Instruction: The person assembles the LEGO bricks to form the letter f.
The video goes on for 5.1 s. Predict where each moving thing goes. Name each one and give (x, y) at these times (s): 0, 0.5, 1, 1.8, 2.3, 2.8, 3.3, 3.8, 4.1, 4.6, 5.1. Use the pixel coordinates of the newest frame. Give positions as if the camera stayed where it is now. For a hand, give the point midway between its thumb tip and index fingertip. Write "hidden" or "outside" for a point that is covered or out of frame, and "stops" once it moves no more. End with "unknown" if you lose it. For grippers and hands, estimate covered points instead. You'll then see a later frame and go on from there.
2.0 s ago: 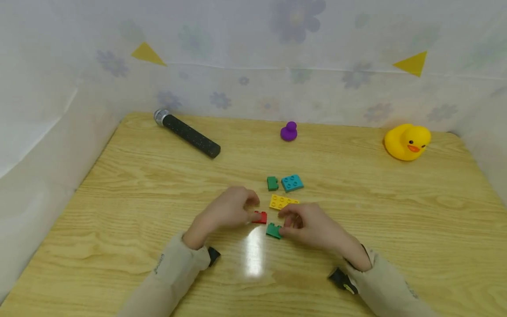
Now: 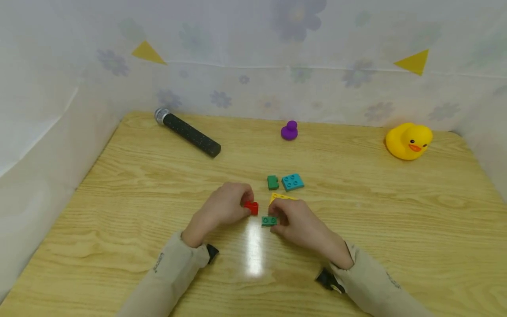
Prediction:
small red LEGO brick: (251, 208) (252, 205) (258, 202) (269, 214) (270, 215) (270, 215) (270, 216) (270, 217) (269, 218) (269, 214) (269, 213)
left hand: (253, 209) (254, 208) (260, 205) (269, 216) (270, 219) (269, 219) (269, 221) (269, 222) (268, 222) (267, 214) (272, 219)

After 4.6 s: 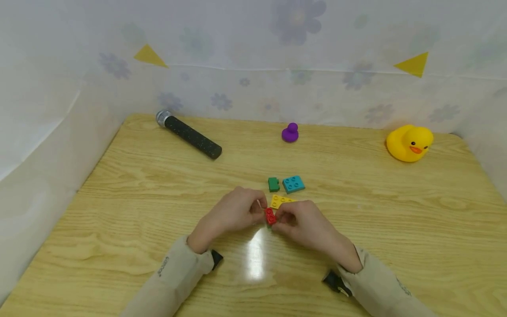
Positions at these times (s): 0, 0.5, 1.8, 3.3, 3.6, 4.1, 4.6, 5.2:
long yellow LEGO brick: (281, 201) (281, 201) (285, 207) (293, 201) (296, 188) (295, 185) (288, 199) (282, 209)
right hand: (276, 226) (277, 225) (294, 211) (299, 201) (303, 191) (300, 188) (294, 199) (286, 210)

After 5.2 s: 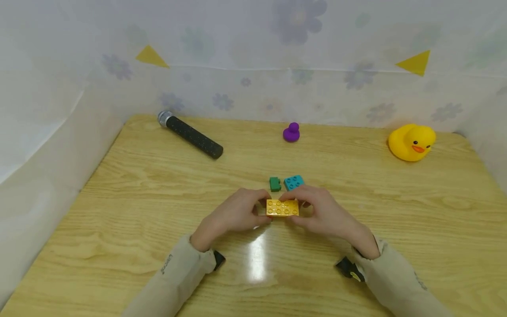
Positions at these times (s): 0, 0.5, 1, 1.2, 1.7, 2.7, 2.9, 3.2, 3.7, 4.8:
left hand: (274, 212) (275, 210) (274, 213) (274, 213) (275, 214) (276, 214) (276, 214) (276, 213) (276, 214) (279, 185)

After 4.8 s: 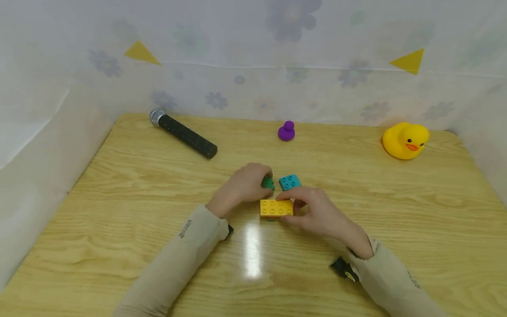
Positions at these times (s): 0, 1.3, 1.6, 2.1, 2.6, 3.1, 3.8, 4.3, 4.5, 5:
small green LEGO brick: (269, 183) (276, 203) (275, 204) (274, 203) stops
left hand: (274, 185) (282, 204) (280, 206) (278, 205) (277, 208) (276, 209) stops
right hand: (282, 210) (284, 210) (283, 211) (283, 211) (283, 212) (281, 212) (281, 212) (297, 194) (296, 184) (293, 187)

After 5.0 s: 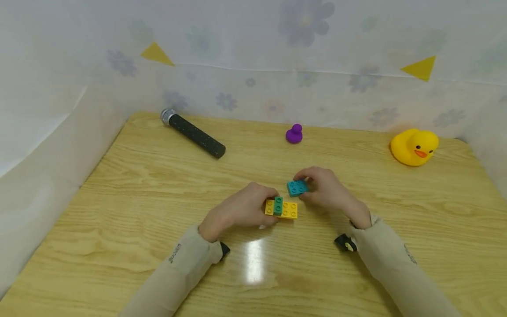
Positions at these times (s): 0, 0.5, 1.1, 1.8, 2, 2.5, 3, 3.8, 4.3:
long yellow LEGO brick: (282, 210) (282, 209) (282, 209) (272, 206) (272, 207) (272, 207) (272, 206) (275, 198) (273, 195)
teal LEGO brick: (298, 188) (302, 187) (303, 183) (287, 198) (287, 198) (287, 199) (287, 199) (289, 191) (287, 188)
left hand: (281, 213) (281, 213) (282, 212) (280, 212) (280, 212) (279, 212) (280, 212) (280, 200) (278, 196)
right hand: (300, 188) (306, 189) (304, 186) (289, 199) (289, 200) (289, 201) (288, 201) (295, 192) (296, 196)

